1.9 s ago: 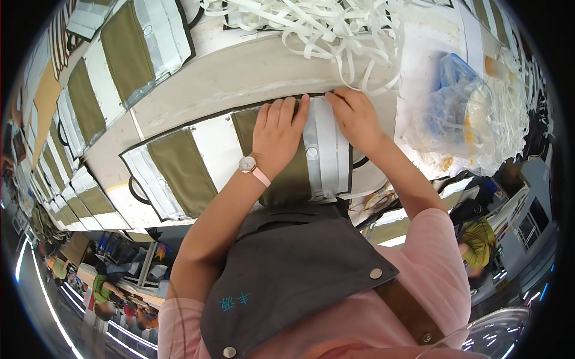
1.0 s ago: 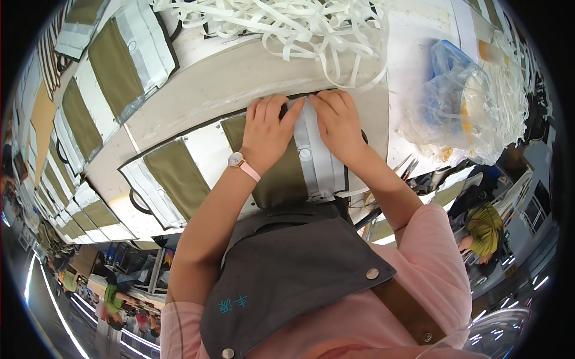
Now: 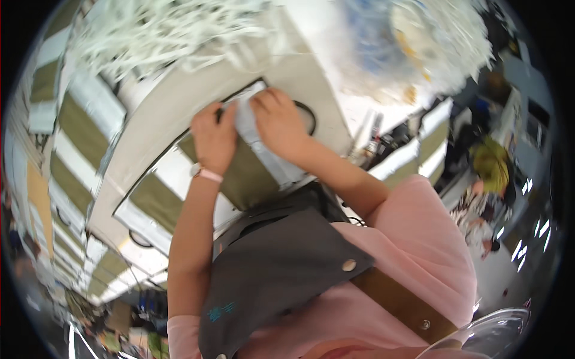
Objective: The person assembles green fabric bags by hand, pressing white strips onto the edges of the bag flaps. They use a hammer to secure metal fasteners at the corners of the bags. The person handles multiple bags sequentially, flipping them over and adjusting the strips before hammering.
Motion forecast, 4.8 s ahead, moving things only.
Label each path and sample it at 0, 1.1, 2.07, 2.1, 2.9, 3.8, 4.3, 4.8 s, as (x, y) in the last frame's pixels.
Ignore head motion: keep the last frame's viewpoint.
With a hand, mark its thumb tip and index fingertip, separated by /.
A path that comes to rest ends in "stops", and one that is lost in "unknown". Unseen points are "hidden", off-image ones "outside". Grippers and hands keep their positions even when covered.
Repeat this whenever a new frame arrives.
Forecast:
hammer with black handle: hidden (374, 154) (274, 99) (275, 96) (205, 140) (162, 164) (157, 186) (149, 182)
left hand: (226, 124)/(233, 101) (161, 216)/(150, 206) (179, 186)/(158, 176) (180, 186)/(159, 176) (173, 185)/(158, 172) unknown
right hand: (259, 119)/(252, 101) (373, 145)/(385, 139) (268, 91)/(282, 90) (271, 89)/(285, 89) (202, 131)/(221, 125) (163, 157)/(185, 149) (158, 181)/(174, 170) (149, 176)/(165, 163)

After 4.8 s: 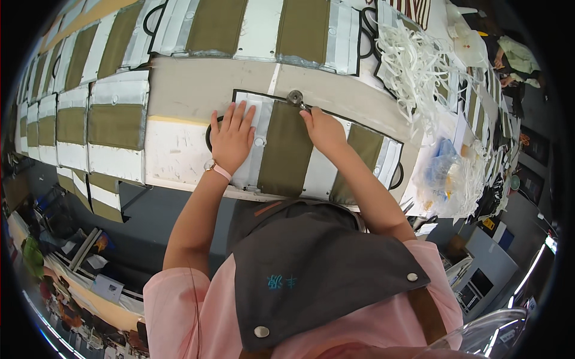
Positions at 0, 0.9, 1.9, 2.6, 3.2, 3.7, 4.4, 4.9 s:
green and white bag panel with black handles: (323, 159) (322, 155) outside (292, 144) (303, 157) stops
hammer with black handle: (311, 116) (345, 135) (396, 200) stops
left hand: (251, 128)/(252, 106) (205, 135)/(203, 125) unknown
right hand: (301, 111)/(314, 118) (333, 128)/(339, 133) (392, 168)/(414, 167) (390, 157)/(382, 152) (399, 166)/(394, 164) (376, 152)/(389, 145) (347, 142)/(368, 130) (363, 141)/(383, 135)

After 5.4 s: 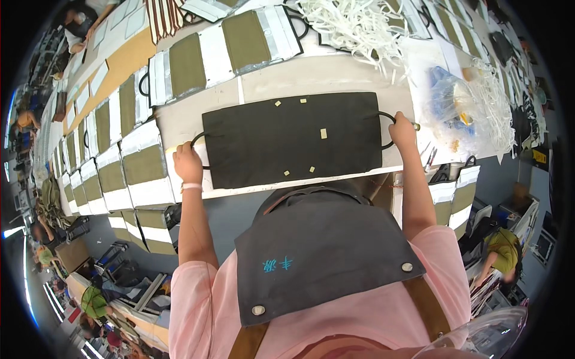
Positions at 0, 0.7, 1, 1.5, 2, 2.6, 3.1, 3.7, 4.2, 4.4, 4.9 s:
green and white bag panel with black handles: (296, 138) (290, 149) (290, 136) (295, 137) stops
thin white strip: hidden hidden hidden hidden hidden hidden (403, 64) (438, 44) (443, 43) (462, 52) (480, 78)
left hand: (191, 150)/(190, 143) (181, 162)/(185, 154) (189, 154)/(188, 146) (278, 73)/(279, 59) (336, 45)/(340, 35) (366, 51)/(362, 34) (369, 48)/(362, 36) (362, 43)/(355, 30) (363, 44)/(355, 29) (364, 42)/(351, 27) (370, 34)/(368, 25)
right hand: (395, 124)/(397, 121) (396, 145)/(390, 134) (393, 133)/(388, 124) (371, 38)/(371, 36) (382, 48)/(388, 44) (433, 59)/(428, 56) (415, 76)/(412, 74) (477, 68)/(471, 66) (485, 67)/(478, 63) (504, 80)/(499, 74) (495, 106)/(485, 101)

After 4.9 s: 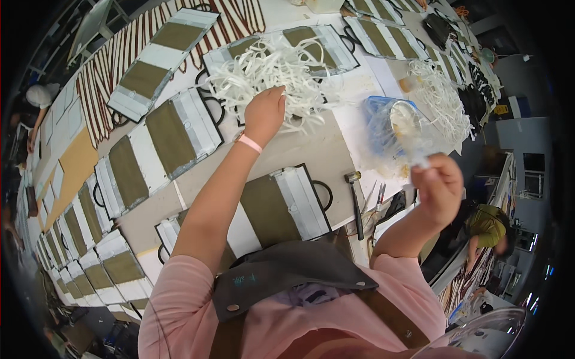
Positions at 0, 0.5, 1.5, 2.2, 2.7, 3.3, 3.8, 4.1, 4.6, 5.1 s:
thin white strip: (409, 139) (258, 231) (227, 224) (204, 213) (208, 212) (211, 210) (211, 208) (212, 208) (220, 207) (223, 201)
left hand: (283, 100)/(281, 87) (215, 248)/(219, 251) (183, 237)/(186, 232) (169, 237)/(165, 229) (185, 235)/(175, 223) (188, 234)/(175, 221) stops
right hand: (429, 171)/(416, 168) (305, 214)/(306, 214) (192, 237)/(196, 236) (185, 217)/(189, 220) (187, 215)/(190, 218) (187, 215)/(188, 217) (195, 217)/(188, 217) (195, 217)/(188, 217) (191, 216)/(184, 216) (197, 216)/(189, 214)

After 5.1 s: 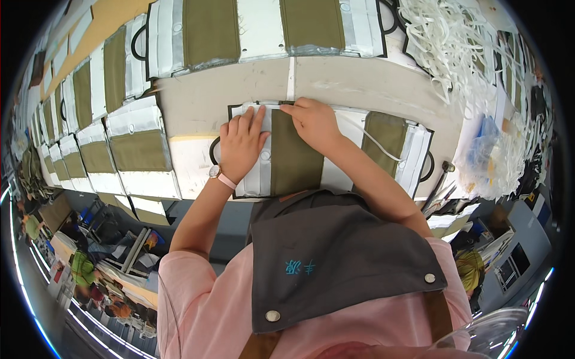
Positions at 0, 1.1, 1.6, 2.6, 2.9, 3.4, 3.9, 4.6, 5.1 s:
left hand: (265, 134)/(262, 107) (279, 134)/(273, 106) (284, 136)/(275, 108) (284, 139)/(281, 109) (286, 139)/(282, 107) (288, 138)/(281, 107) (305, 134)/(295, 102) (305, 135)/(300, 104) (331, 137)/(326, 105)
right hand: (294, 115)/(284, 109) (292, 115)/(287, 109) (318, 110)/(327, 115) (314, 107)/(320, 112) (314, 107)/(319, 111) (313, 107)/(318, 111) (318, 110)/(322, 112) (337, 109)/(344, 114) (342, 111)/(349, 114)

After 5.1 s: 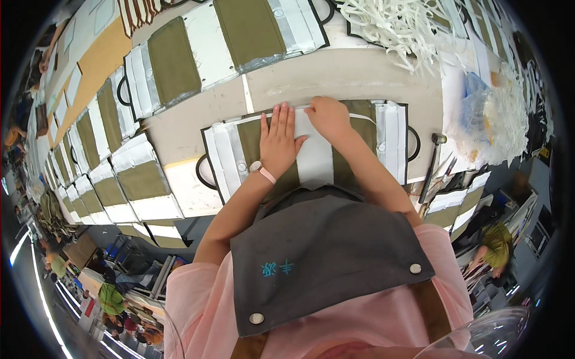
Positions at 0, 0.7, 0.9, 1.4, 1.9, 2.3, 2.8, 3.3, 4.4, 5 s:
left hand: (305, 137)/(290, 108) (301, 137)/(290, 108) (301, 137)/(292, 109) (300, 135)/(297, 109) (328, 134)/(326, 104) (329, 135)/(327, 105) (340, 134)/(342, 104) unknown
right hand: (309, 110)/(318, 111) (340, 106)/(347, 111) (339, 107)/(346, 111) (338, 105)/(344, 107) (358, 106)/(364, 108) (369, 104)/(374, 106) (368, 104)/(373, 106) (369, 105)/(375, 107) (370, 106)/(380, 108) (380, 106)/(386, 109)

